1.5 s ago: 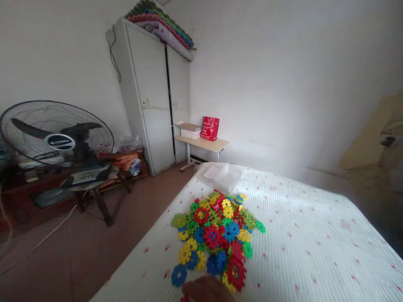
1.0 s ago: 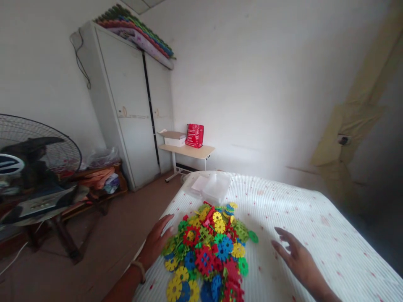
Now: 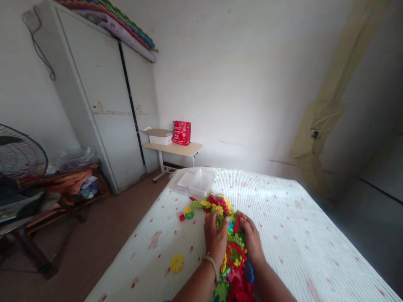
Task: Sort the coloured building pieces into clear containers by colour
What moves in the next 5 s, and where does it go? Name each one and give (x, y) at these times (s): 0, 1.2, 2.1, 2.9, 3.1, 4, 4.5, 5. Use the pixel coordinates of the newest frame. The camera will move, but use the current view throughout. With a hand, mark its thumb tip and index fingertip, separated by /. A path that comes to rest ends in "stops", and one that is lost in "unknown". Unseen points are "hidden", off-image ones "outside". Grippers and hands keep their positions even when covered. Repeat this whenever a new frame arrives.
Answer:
pile of coloured building pieces: (232, 247) (237, 243) (251, 249) (234, 250) (236, 253) (237, 253) (236, 250) (242, 251)
left hand: (224, 218)/(220, 211) (210, 203)/(209, 202) (205, 198)/(206, 187) (196, 213)/(199, 204) (200, 214)/(205, 210) (217, 229)/(224, 222) (195, 269)/(201, 253) (217, 222)/(221, 220)
right hand: (243, 218)/(237, 214) (241, 198)/(241, 193) (258, 210)/(256, 208) (214, 221)/(210, 204) (222, 233)/(214, 219) (239, 235)/(231, 228) (267, 255)/(257, 233) (239, 217)/(234, 208)

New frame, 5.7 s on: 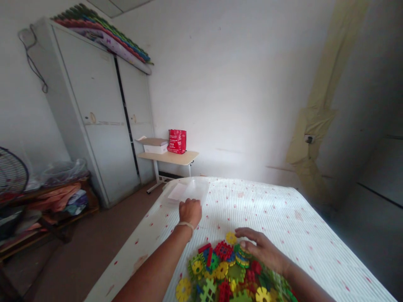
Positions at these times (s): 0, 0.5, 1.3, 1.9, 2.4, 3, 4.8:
clear plastic container: (198, 191) (217, 213) (235, 187) (278, 215) (288, 224) stops
left hand: (200, 207)/(200, 209) (197, 228)/(204, 228) (195, 227)/(204, 202) (215, 234)/(222, 232) (217, 238)/(224, 222) (213, 231)/(210, 204) (217, 223)/(221, 225)
right hand: (242, 243)/(235, 239) (244, 227)/(237, 214) (251, 201)/(252, 203) (279, 226)/(279, 221) (245, 228)/(240, 226) (235, 223)/(236, 227) unknown

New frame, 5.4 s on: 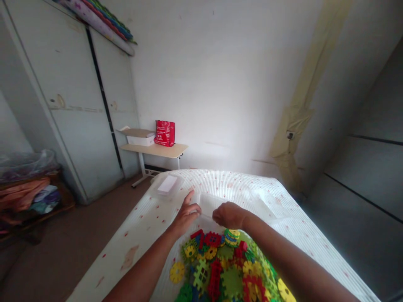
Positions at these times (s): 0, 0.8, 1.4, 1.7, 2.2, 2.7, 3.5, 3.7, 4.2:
clear plastic container: (213, 207) (241, 176) (246, 200) stops
clear plastic container: hidden (210, 214) (203, 211) (197, 218) (201, 207) (214, 186) (220, 199) stops
clear plastic container: hidden hidden hidden hidden hidden (188, 216) (186, 214) (184, 212) (192, 193)
left hand: (197, 214)/(200, 216) (196, 225)/(199, 217) (199, 224)/(199, 227) (188, 227)/(188, 228) (183, 224)/(178, 206) (183, 226)/(184, 229) (177, 226)/(179, 230) (170, 226)/(176, 223) (174, 224)/(173, 208)
right hand: (217, 219)/(219, 222) (241, 188)/(243, 190) (223, 210)/(220, 208) (209, 229)/(210, 229) (201, 211)/(202, 215) (219, 189)/(218, 190) (196, 226)/(196, 226) (191, 227)/(191, 228) (199, 210)/(199, 214)

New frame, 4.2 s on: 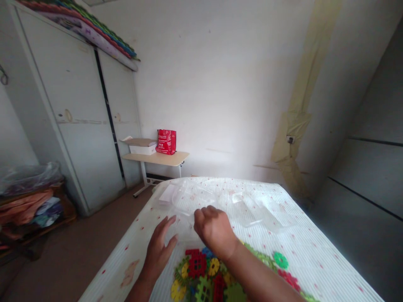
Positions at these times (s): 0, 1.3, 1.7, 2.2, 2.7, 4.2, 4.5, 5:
pile of coloured building pieces: (220, 277) (220, 277) (220, 277) (220, 277) (220, 277) (261, 271) (262, 278) (260, 281)
clear plastic container: (193, 202) (272, 244) (272, 231) (265, 222) (264, 224) (278, 242) (281, 241) (280, 239)
clear plastic container: (186, 228) (204, 220) (208, 213) (204, 208) (199, 210) (207, 206) stops
left hand: (175, 235)/(174, 219) (196, 234)/(197, 223) (202, 215)/(204, 211) (186, 212)/(192, 200) (183, 209)/(184, 200) (239, 254)/(239, 242) (247, 264)/(245, 244) (249, 268)/(248, 247)
right hand: (200, 220)/(200, 224) (284, 262)/(280, 267) (272, 216)/(271, 218) (256, 205)/(259, 203) (259, 203)/(261, 202) (298, 250)/(296, 240) (301, 245)/(291, 232) (306, 248)/(299, 231)

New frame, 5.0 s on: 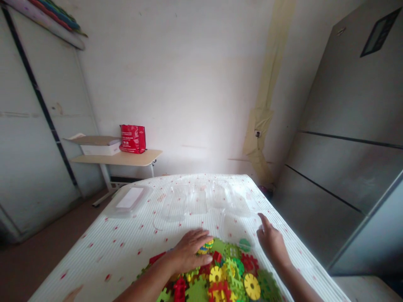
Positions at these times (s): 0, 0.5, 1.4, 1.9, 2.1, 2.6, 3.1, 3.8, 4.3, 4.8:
pile of coloured building pieces: (215, 275) (214, 287) outside (192, 295) (190, 294) (196, 290) (198, 282) (196, 267) stops
clear plastic container: (240, 228) (233, 226) (217, 226) (217, 226) (217, 226) (217, 226) (219, 223) (202, 227) (201, 225) (200, 225)
left hand: (212, 262)/(214, 240) (207, 300)/(215, 269) unknown
right hand: (263, 230)/(259, 216) (256, 229)/(250, 214) outside/(257, 277) outside/(217, 276) outside/(205, 275) (237, 250)/(237, 237) (242, 234)/(233, 221) (223, 232)/(220, 230) (227, 235)/(218, 229) (252, 215)/(249, 205)

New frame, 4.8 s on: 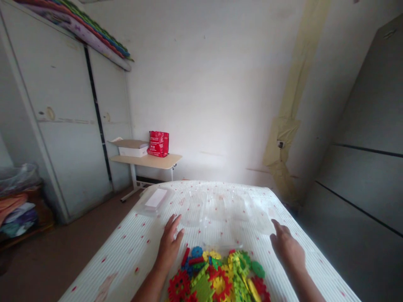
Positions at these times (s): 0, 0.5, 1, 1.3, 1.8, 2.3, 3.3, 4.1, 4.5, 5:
clear plastic container: (261, 216) (263, 221) (265, 237) (265, 244) (268, 243) (266, 240) (254, 233) (252, 234) (252, 234) (258, 233)
clear plastic container: (238, 208) (238, 208) (238, 208) (238, 208) (238, 208) (238, 208) (238, 208) (237, 200) (237, 205) (238, 204)
clear plastic container: (220, 235) (220, 235) (220, 235) (220, 235) (220, 235) (218, 235) (214, 235) (210, 232) stops
clear plastic container: (194, 211) (194, 211) (194, 211) (194, 211) (194, 211) (194, 211) (194, 211) (193, 203) stops
left hand: (180, 229)/(181, 217) (179, 227)/(178, 215) (184, 231)/(183, 214) (184, 232)/(183, 214) (186, 240)/(200, 225) (198, 251)/(204, 251) (186, 250)/(199, 241) (191, 214)/(195, 210) (183, 211)/(192, 203) (189, 209)/(194, 209)
right hand: (277, 234)/(274, 222) (272, 235)/(271, 234) (291, 273)/(291, 271) (278, 272)/(277, 270) (292, 266)/(297, 271) (289, 259)/(287, 260) (274, 229)/(264, 219) (223, 203)/(226, 201) (251, 207)/(247, 203) (272, 232)/(273, 227)

